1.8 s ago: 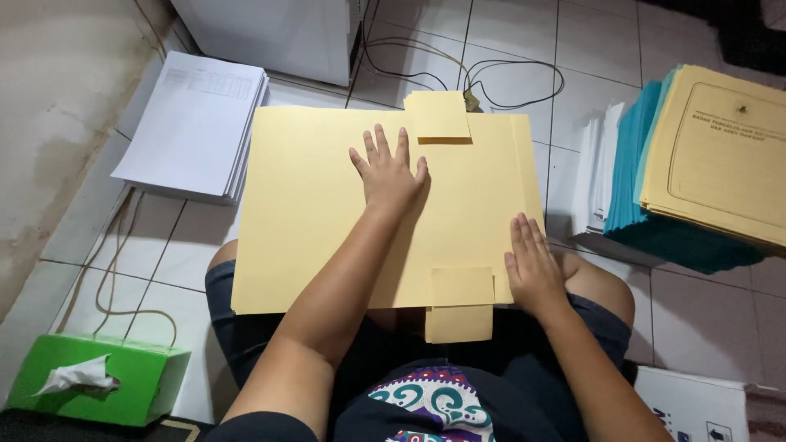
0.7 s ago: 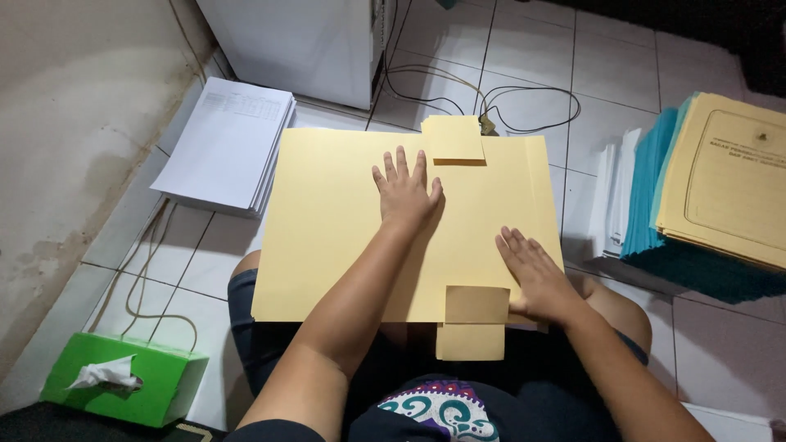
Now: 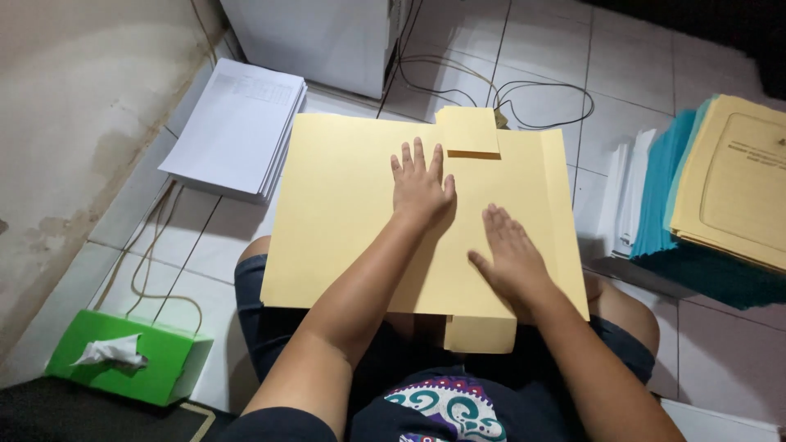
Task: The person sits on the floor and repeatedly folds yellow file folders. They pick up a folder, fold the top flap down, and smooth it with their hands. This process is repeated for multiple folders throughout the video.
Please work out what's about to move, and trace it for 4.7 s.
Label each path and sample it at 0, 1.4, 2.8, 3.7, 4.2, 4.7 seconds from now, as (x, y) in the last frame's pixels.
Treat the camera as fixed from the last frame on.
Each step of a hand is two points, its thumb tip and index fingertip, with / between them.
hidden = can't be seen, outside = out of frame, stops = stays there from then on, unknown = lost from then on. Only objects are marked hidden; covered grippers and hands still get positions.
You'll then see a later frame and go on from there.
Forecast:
left hand: (451, 178)/(438, 149) (439, 173)/(426, 146) (457, 167)/(445, 143) (452, 212)/(446, 183) (495, 150)/(486, 123) (446, 123)/(433, 105)
right hand: (466, 254)/(485, 214) (510, 208)/(542, 190) (514, 205)/(547, 187) (487, 293)/(490, 248) (491, 264)/(517, 222) (505, 254)/(538, 223)

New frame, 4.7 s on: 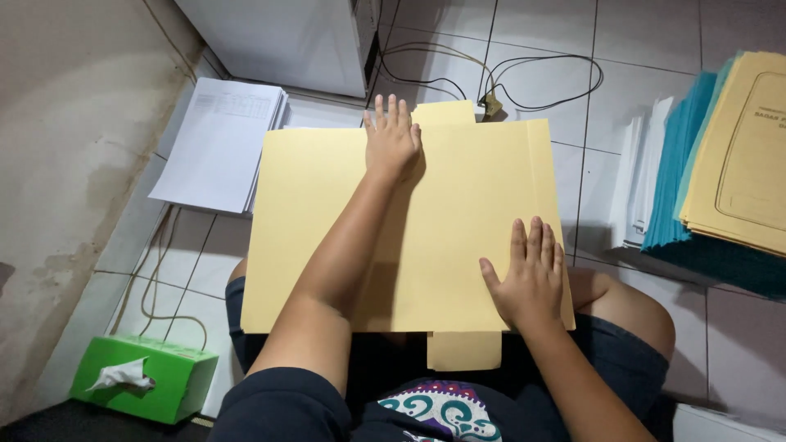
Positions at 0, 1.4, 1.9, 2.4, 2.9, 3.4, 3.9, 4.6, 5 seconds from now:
yellow file folder: (408, 227) (408, 231) (403, 232) (403, 232) (403, 232) (403, 232) (388, 230) stops
yellow file folder: (749, 147) (749, 147) outside outside outside (585, 145) (486, 215) stops
left hand: (415, 125)/(403, 106) (478, 220)/(476, 185) (659, 228)/(672, 211) (693, 212)/(701, 211) (702, 209)/(681, 217) (421, 263)/(426, 261) (392, 240)/(389, 204) (397, 258)/(393, 205) (399, 259)/(394, 205)
right hand: (482, 262)/(518, 225) (486, 261)/(515, 227) (750, 252)/(782, 230) (713, 265)/(776, 237) outside (589, 272)/(592, 241) (530, 271)/(548, 224) stops

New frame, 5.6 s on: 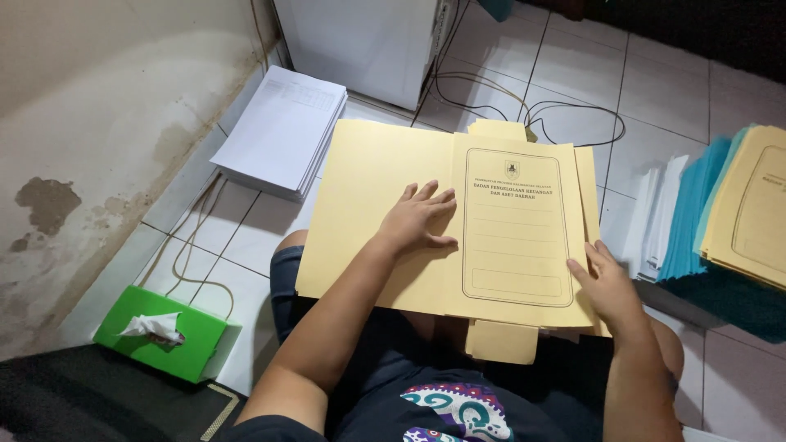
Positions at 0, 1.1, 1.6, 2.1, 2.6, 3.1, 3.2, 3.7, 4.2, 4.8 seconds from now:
yellow file folder: (518, 228) (454, 217) (456, 222) (458, 224) (452, 224) stops
left hand: (455, 246)/(456, 203) (247, 139)/(291, 118) (477, 173)/(474, 158) (479, 183)/(476, 161) (486, 190)/(477, 162) (493, 193)/(478, 160) (496, 194)/(481, 160) (497, 191)/(484, 160) (493, 192)/(480, 160) (489, 186)/(473, 156)
right hand: (565, 268)/(585, 248) (436, 268)/(447, 230) (440, 265)/(451, 227) (500, 242)/(523, 220) (550, 240)/(560, 217) (565, 241)/(565, 213) (562, 226)/(561, 199) (555, 182)/(559, 162) (555, 243)/(563, 218) (551, 172)/(556, 155)

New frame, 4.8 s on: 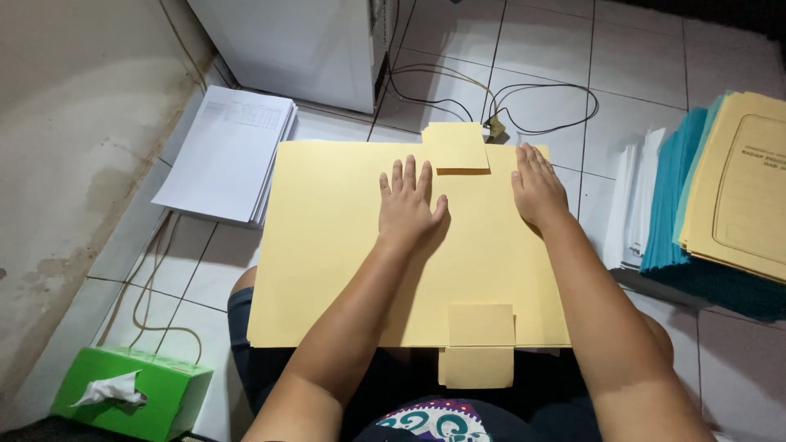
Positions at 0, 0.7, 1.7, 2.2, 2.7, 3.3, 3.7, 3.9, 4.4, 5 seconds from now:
left hand: (445, 199)/(427, 165) (444, 201)/(421, 166) (446, 207)/(427, 171) (426, 193)/(412, 166) (423, 190)/(410, 164) (423, 189)/(406, 165) (448, 249)/(439, 214) (430, 288)/(420, 252) (438, 159)/(416, 143) (449, 248)/(439, 213)
right hand: (515, 171)/(520, 151) (507, 320)/(519, 255) (463, 316)/(476, 257) (442, 178)/(464, 150) (411, 166)/(435, 147) (515, 213)/(540, 186) (513, 259)/(538, 227) (512, 261)/(539, 226) (513, 261)/(541, 225) (497, 278)/(518, 240)

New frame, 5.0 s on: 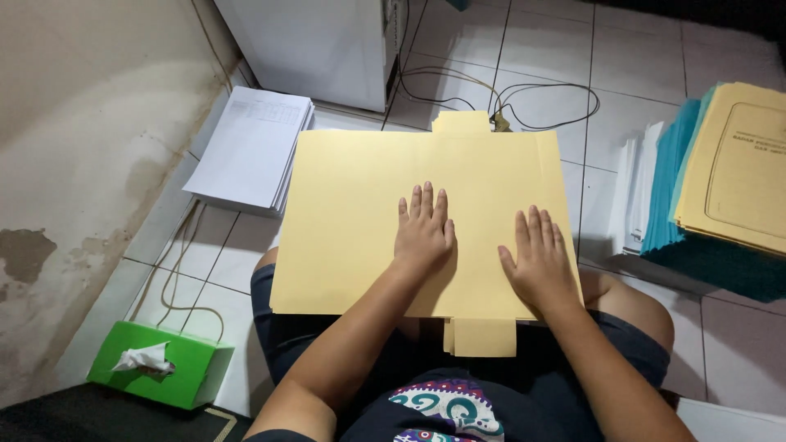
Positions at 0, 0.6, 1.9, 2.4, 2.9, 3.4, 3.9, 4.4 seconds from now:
yellow file folder: (427, 222) (427, 224) (426, 224) (428, 228) (419, 223) (419, 223) (411, 223) (412, 222)
yellow file folder: (743, 166) (743, 166) outside (782, 193) (545, 215) (494, 201) (485, 220) (483, 222)
left hand: (451, 226)/(442, 195) (454, 224)/(447, 195) (550, 242)/(555, 214) (536, 237)/(544, 225) (470, 254)/(477, 235) (389, 211)/(393, 193) (418, 241)/(417, 210) (422, 253)/(420, 213)
right hand: (496, 254)/(516, 220) (472, 304)/(478, 250) (680, 212)/(699, 223) (711, 211)/(719, 194) (526, 284)/(548, 253) (557, 258)/(570, 230) (545, 270)/(557, 238) (543, 270)/(553, 244)

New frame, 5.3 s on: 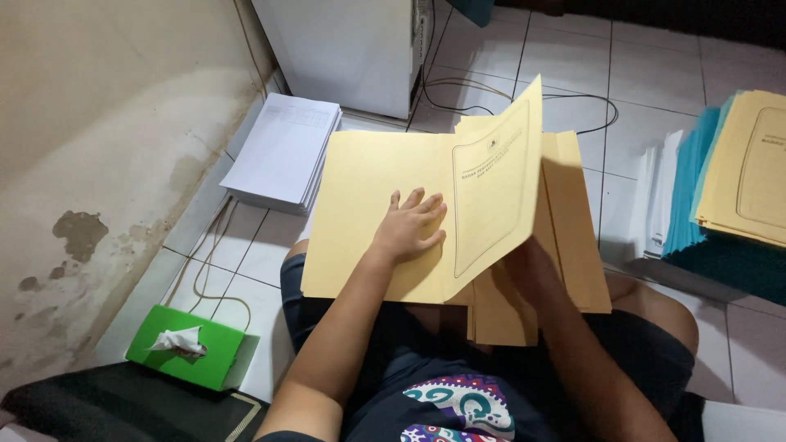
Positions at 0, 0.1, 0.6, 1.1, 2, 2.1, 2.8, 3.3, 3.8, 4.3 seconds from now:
yellow file folder: (497, 203) (473, 210) (437, 207) (455, 217) (451, 219) stops
left hand: (443, 234)/(447, 208) (447, 230)/(446, 207) (265, 183)/(315, 150) (457, 174)/(450, 151) (454, 187)/(451, 160) (454, 187)/(450, 161) (459, 184)/(447, 155) (460, 181)/(448, 155) stops
right hand: (505, 231)/(499, 217) (461, 239)/(461, 218) (431, 267)/(434, 234) (431, 264)/(433, 233) (528, 236)/(552, 214) (533, 227)/(551, 204) (535, 172)/(542, 152) (533, 151)/(543, 134) (543, 211)/(553, 187) (532, 166)/(541, 145)

